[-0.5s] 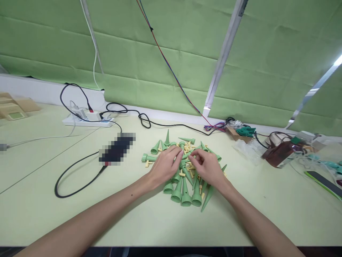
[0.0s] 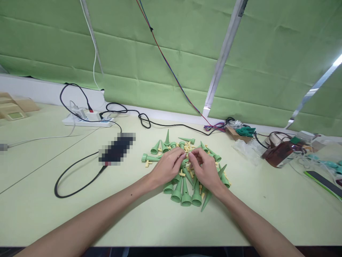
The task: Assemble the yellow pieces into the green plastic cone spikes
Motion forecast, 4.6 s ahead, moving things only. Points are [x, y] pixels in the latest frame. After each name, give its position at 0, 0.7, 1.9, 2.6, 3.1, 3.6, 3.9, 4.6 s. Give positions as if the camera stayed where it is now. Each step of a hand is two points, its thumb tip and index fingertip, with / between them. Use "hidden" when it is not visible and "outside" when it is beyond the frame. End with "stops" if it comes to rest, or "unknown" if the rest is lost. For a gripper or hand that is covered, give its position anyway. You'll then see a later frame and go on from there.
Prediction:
green plastic cone spike: hidden [181, 163] [179, 165] [178, 151] stops
yellow plastic valve piece: hidden hidden [180, 155] [184, 159] [187, 158] stops
left hand: [185, 155]/[185, 162] [182, 164]/[181, 162] [179, 155]/[181, 155] [181, 152]/[179, 141] [186, 153]/[183, 152] [186, 152]/[183, 156] stops

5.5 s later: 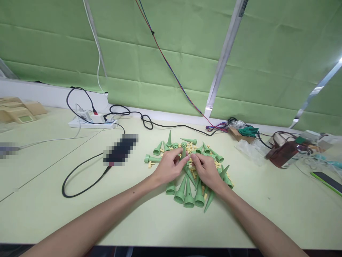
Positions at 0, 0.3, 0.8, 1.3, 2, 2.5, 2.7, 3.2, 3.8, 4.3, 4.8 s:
green plastic cone spike: [184, 153] [182, 152] [184, 154] [180, 152] [186, 160] [185, 161] [186, 161] stops
left hand: [190, 156]/[187, 160] [189, 155]/[187, 159] [190, 159]/[188, 162] [186, 153]/[185, 156] [189, 163]/[193, 162] [187, 161]/[192, 160] stops
right hand: [192, 154]/[195, 167] [191, 156]/[194, 164] [192, 154]/[197, 170] [191, 157]/[189, 157] [193, 154]/[198, 164] [193, 154]/[192, 160] [192, 155]/[192, 163] [195, 153]/[196, 166] [192, 156]/[191, 162] [192, 155]/[192, 164] [193, 154]/[195, 166]

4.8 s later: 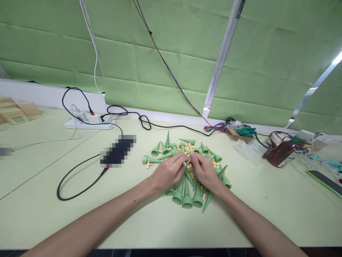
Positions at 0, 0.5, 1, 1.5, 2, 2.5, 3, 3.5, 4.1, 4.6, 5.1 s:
right hand: [191, 155]/[194, 167] [190, 156]/[189, 160] [190, 156]/[192, 164] [190, 156]/[194, 165] [190, 155]/[196, 166] [191, 155]/[196, 166] [191, 155]/[196, 167] [190, 156]/[190, 163] [190, 157]/[191, 163] [190, 157]/[193, 166] [190, 157]/[197, 167]

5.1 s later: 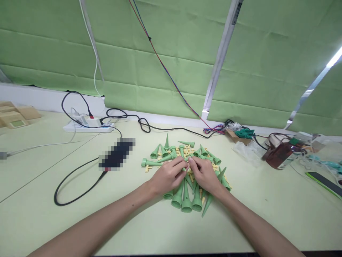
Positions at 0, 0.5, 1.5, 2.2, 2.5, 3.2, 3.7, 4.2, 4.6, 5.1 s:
left hand: [184, 169]/[188, 171] [185, 170]/[189, 171] [187, 169]/[193, 167] [185, 171]/[190, 170] [184, 170]/[190, 171] [185, 170]/[190, 170] [185, 170]/[190, 171] [186, 167]/[189, 168] [184, 166]/[186, 159] [183, 171]/[188, 160]
right hand: [189, 159]/[196, 170] [189, 159]/[198, 170] [190, 158]/[198, 170] [190, 158]/[198, 170] [191, 159]/[198, 171] [190, 158]/[198, 170] [190, 158]/[197, 170] [190, 157]/[195, 168] [190, 164]/[187, 165] [186, 165]/[188, 171]

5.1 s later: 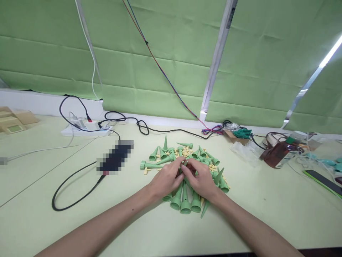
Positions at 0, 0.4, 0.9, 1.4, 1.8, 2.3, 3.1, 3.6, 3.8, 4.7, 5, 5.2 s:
green plastic cone spike: [183, 165] [184, 164] [179, 151] [173, 142] stops
green plastic cone spike: hidden hidden hidden hidden hidden hidden hidden [180, 147] [183, 150] [178, 156] [179, 158] [180, 159]
left hand: [182, 173]/[186, 161] [185, 170]/[189, 161] [193, 185]/[189, 188] [193, 184]/[186, 186] [192, 183]/[185, 187] [192, 183]/[184, 186] [191, 180]/[183, 186] [188, 170]/[180, 180] [186, 166]/[179, 177] [180, 157]/[179, 161] [182, 160]/[180, 162] [183, 163]/[180, 165]
right hand: [184, 166]/[187, 172] [190, 161]/[191, 168] [182, 142]/[184, 148] [174, 133]/[175, 137] [173, 136]/[174, 140] [178, 140]/[177, 141] [182, 150]/[179, 148] [185, 143]/[182, 144] [186, 146]/[183, 149] [183, 161]/[184, 170] [188, 157]/[185, 163] [190, 157]/[186, 161]

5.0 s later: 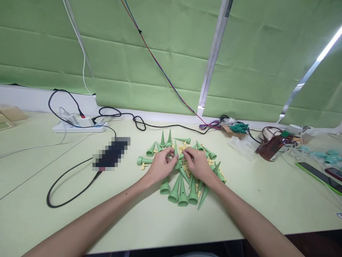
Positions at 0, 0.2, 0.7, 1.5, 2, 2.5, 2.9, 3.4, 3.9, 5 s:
green plastic cone spike: [176, 153] [177, 155] [176, 160] [175, 167] stops
left hand: [179, 155]/[177, 157] [180, 158]/[177, 160] [178, 163]/[173, 167] [177, 152]/[177, 163] [173, 150]/[178, 162] [176, 152]/[176, 156] [175, 156]/[179, 151] [174, 156]/[177, 157] [174, 156]/[178, 157] [176, 153]/[178, 158]
right hand: [185, 152]/[182, 158] [187, 152]/[183, 156] [190, 154]/[185, 152] [189, 158]/[184, 154] [190, 157]/[184, 154] [189, 153]/[184, 151] [186, 153]/[183, 151] [185, 154]/[182, 153] [185, 154]/[180, 151] [183, 153]/[183, 156]

